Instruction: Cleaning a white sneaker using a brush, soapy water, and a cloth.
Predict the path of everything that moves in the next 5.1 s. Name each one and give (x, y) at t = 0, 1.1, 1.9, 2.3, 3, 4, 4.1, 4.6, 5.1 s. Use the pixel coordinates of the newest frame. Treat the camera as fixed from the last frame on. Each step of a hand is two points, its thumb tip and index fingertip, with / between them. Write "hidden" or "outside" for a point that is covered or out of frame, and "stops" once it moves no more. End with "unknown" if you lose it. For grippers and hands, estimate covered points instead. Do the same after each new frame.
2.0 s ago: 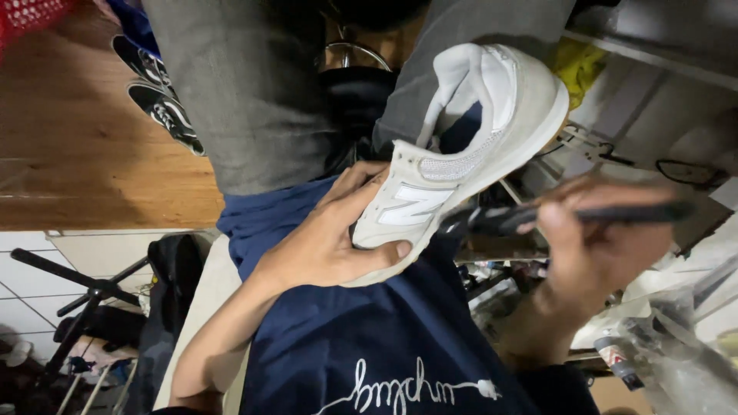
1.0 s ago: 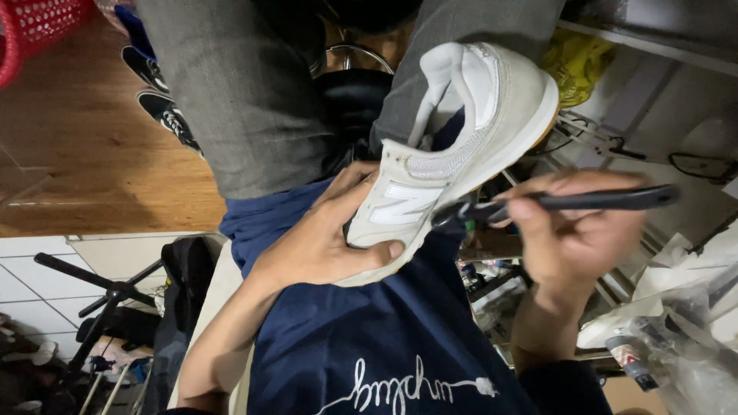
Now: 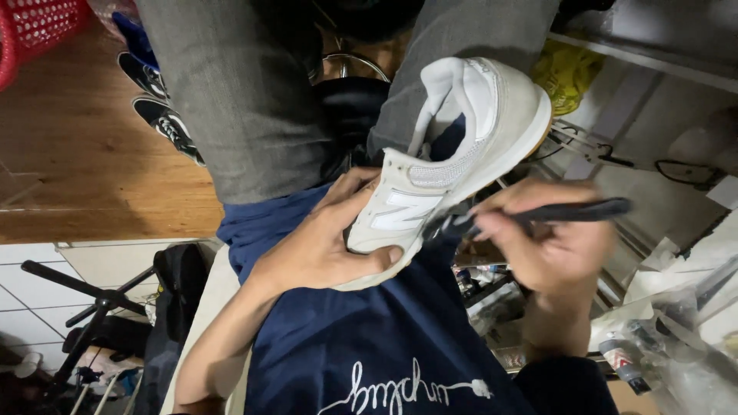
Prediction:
white New Balance sneaker: (447, 171) (450, 169) (446, 168) (441, 168) (441, 169) (426, 103) (426, 105) (435, 125) (429, 147)
black cleaning brush: (526, 217) (566, 207) (573, 215) (613, 226) (543, 218) (584, 303) (548, 331) (476, 310) outside
left hand: (389, 259)/(405, 180) (392, 258)/(408, 177) (391, 257)/(407, 176) (385, 258)/(405, 184) (386, 257)/(404, 180) (391, 266)/(386, 132) (395, 258)/(388, 129) (394, 253)/(396, 142) (374, 250)/(408, 162)
right hand: (483, 218)/(517, 198) (530, 196)/(567, 183) (533, 199)/(563, 191) (574, 197)/(644, 197) (505, 201)/(544, 201) (550, 321)/(532, 317) (532, 350)/(562, 316) (436, 300)/(467, 284) outside

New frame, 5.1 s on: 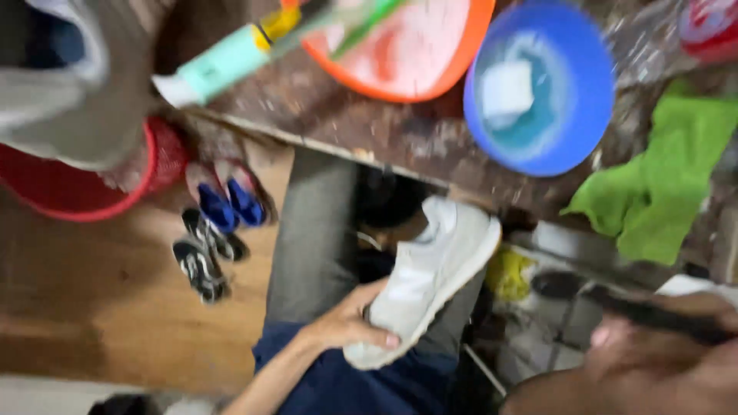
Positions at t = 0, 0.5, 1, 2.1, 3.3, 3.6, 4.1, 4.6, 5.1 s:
white New Balance sneaker: (429, 277) (455, 289) (446, 289) (441, 283) (438, 268) (459, 246) (456, 253) stops
black cleaning brush: (641, 311) outside outside outside (692, 258) (583, 362) (495, 402) (484, 395) (494, 387)
left hand: (391, 346)/(414, 286) (392, 355)/(437, 306) (378, 349)/(424, 298) (386, 335)/(422, 281) (400, 332)/(426, 280) (415, 325)/(433, 255) (428, 326)/(432, 255) (434, 331)/(428, 253) (437, 331)/(427, 251)
right hand: (658, 325)/(657, 329) outside outside outside outside (632, 363)/(629, 354) (502, 413)/(504, 396) (465, 386)/(473, 377) (481, 386)/(485, 369)

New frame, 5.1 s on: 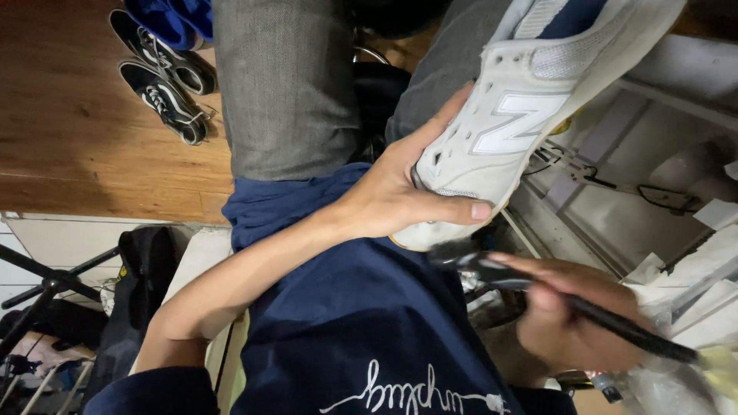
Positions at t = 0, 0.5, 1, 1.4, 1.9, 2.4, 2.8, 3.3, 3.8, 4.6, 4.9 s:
white New Balance sneaker: (530, 95) (522, 96) (522, 99) (520, 104) (527, 115) (526, 119) (524, 120) (530, 116) (536, 110) (546, 93) (545, 92)
black cleaning brush: (558, 299) (569, 319) (541, 315) (556, 335) (564, 293) (481, 332) (527, 313) (507, 317) (548, 317) (551, 287) (537, 295)
left hand: (477, 218)/(474, 92) (472, 219)/(474, 94) (472, 221)/(472, 98) (473, 222)/(473, 97) (473, 225)/(476, 101) (472, 229)/(477, 105) (470, 226)/(476, 106) (471, 225)/(476, 100) (479, 221)/(482, 91) (491, 209)/(487, 79) (492, 206)/(493, 79)
right hand: (539, 297)/(544, 272) (548, 319)/(569, 287) (510, 308)/(520, 300) (541, 330)/(508, 289) (545, 289)/(547, 275) (448, 325)/(464, 319) (496, 292)/(518, 295) (472, 317)/(494, 305) (528, 296)/(532, 310) (526, 277)/(537, 271) (513, 289)/(524, 282)

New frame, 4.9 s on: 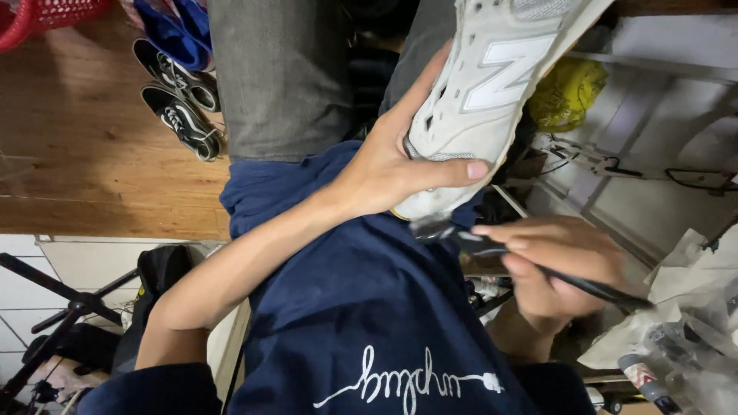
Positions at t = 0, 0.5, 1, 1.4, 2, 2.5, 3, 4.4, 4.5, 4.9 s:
white New Balance sneaker: (512, 55) (516, 64) (510, 81) (521, 99) (525, 104) (525, 106) (525, 106) (519, 84) stops
black cleaning brush: (528, 259) (508, 266) (561, 269) (502, 255) (503, 258) (551, 247) (507, 254) (484, 267) (478, 270) (497, 259)
left hand: (476, 175)/(460, 49) (477, 180)/(459, 51) (445, 191)/(460, 77) (443, 193)/(464, 90) (440, 193)/(469, 90) (440, 194)/(466, 91) (442, 196)/(466, 89) (456, 187)/(463, 73) (456, 185)/(464, 73) (450, 183)/(465, 74)
right hand: (503, 256)/(515, 248) (489, 256)/(504, 255) (527, 261)/(547, 248) (474, 256)/(491, 249) (465, 251)/(486, 246) (536, 241)/(543, 236) (481, 247)/(496, 241) (464, 260)/(483, 246) (463, 267)/(474, 244) (479, 254)/(488, 238)

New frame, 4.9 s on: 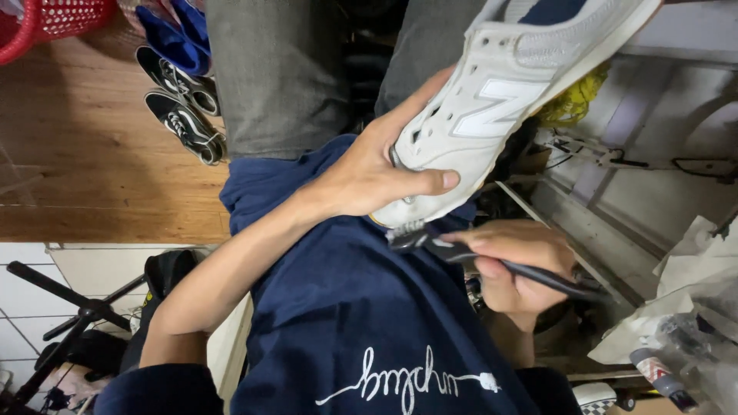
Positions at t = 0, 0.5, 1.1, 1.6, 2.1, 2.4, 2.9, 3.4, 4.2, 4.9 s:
white New Balance sneaker: (515, 83) (517, 90) (519, 93) (514, 89) (518, 86) (515, 86) (516, 86) (515, 102) (510, 91) (509, 95)
black cleaning brush: (496, 263) (592, 237) (523, 250) (503, 262) (587, 201) (521, 214) (582, 229) (538, 249) (575, 223) (549, 217)
left hand: (446, 186)/(459, 74) (440, 189)/(455, 79) (420, 219)/(458, 81) (415, 213)/(451, 78) (421, 210)/(448, 78) (420, 212)/(447, 77) (423, 205)/(450, 79) (397, 206)/(456, 91) (409, 191)/(445, 95) (425, 184)/(447, 90)
right hand: (477, 258)/(486, 242) (584, 239)/(603, 219) (471, 253)/(521, 237) (472, 244)/(494, 246) (570, 184)/(582, 193) (484, 205)/(501, 208) (554, 213)/(582, 210) (503, 246)/(507, 241) (548, 213)/(569, 206) (515, 201)/(541, 198)

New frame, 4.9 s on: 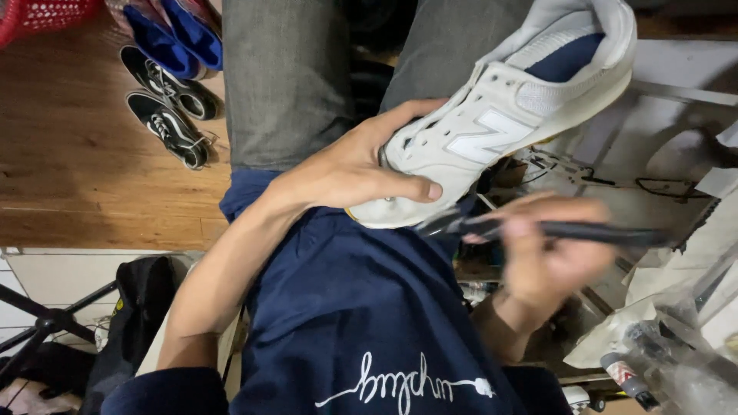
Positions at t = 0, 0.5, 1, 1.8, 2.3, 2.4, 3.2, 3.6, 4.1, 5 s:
white New Balance sneaker: (507, 115) (510, 118) (510, 113) (505, 115) (507, 103) (508, 100) (507, 99) (506, 97) (507, 95) (502, 86)
black cleaning brush: (542, 229) (556, 219) (514, 251) (555, 216) (493, 266) (505, 253) (546, 255) (508, 281) (526, 274) (493, 275)
left hand: (426, 196)/(448, 107) (427, 198)/(449, 105) (429, 195)/(450, 103) (428, 194)/(448, 105) (437, 192)/(450, 98) (440, 192)/(449, 96) (442, 191)/(452, 95) (448, 190)/(452, 95) (454, 188)/(453, 93) (455, 184)/(448, 91)
right hand: (511, 213)/(535, 211) (537, 200)/(543, 202) (492, 240)/(508, 237) (545, 199)/(559, 201) (483, 255)/(491, 254) (483, 240)/(505, 241) (542, 248)/(550, 241) (497, 275)/(503, 265) (521, 275)/(498, 261) (479, 270)/(480, 265)

